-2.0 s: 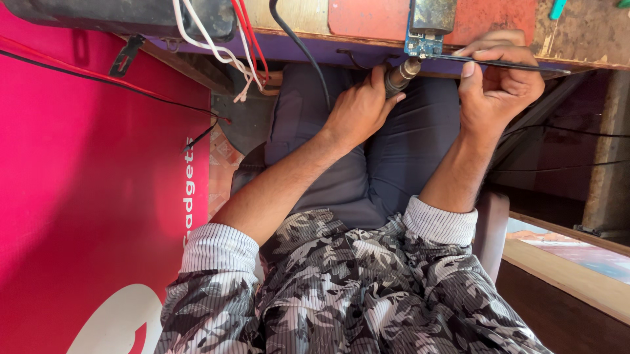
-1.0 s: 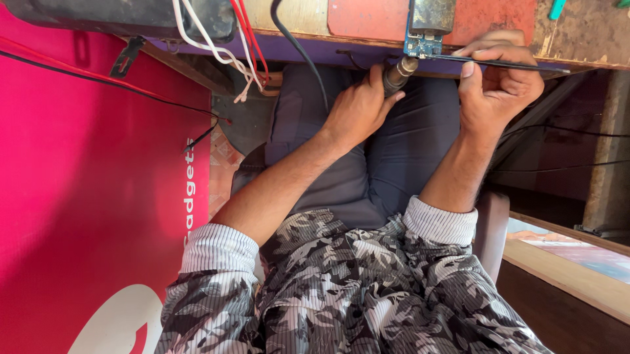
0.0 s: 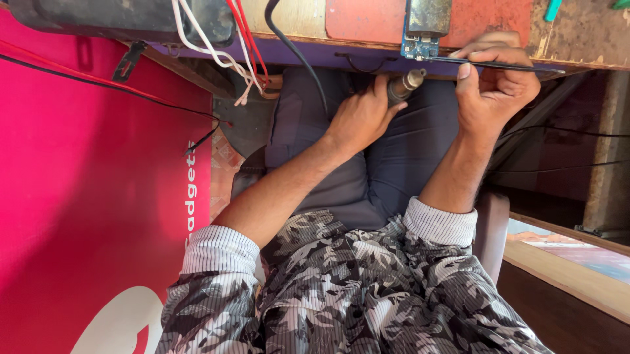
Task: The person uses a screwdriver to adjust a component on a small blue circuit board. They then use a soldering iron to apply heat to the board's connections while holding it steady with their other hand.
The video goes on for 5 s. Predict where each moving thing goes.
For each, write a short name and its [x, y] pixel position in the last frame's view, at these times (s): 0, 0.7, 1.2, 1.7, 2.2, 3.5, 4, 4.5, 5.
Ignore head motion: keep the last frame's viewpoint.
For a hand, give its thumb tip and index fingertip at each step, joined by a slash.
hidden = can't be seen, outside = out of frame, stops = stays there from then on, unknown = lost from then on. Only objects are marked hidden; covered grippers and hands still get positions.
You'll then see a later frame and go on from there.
hot air soldering gun with metal nozzle: [399, 88] [361, 118] [348, 114] [350, 111] [349, 110] [350, 110] [351, 109] [364, 113] [389, 104]
left hand: [401, 106]/[382, 75] [386, 127]/[365, 103] [373, 122]/[356, 102] [373, 121]/[355, 98] [373, 121]/[355, 98] [374, 121]/[355, 99] [374, 121]/[356, 99] [386, 125]/[360, 106] [401, 119]/[379, 101]

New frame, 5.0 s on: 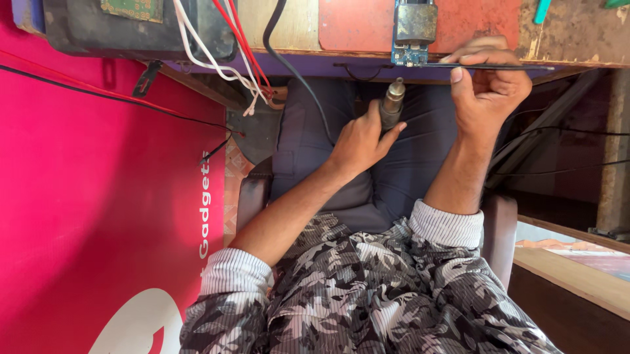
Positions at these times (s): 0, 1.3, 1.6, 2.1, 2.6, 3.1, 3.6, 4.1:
hot air soldering gun with metal nozzle: [390, 110] [393, 90] stops
left hand: [402, 124]/[380, 107] [398, 104]/[377, 80] stops

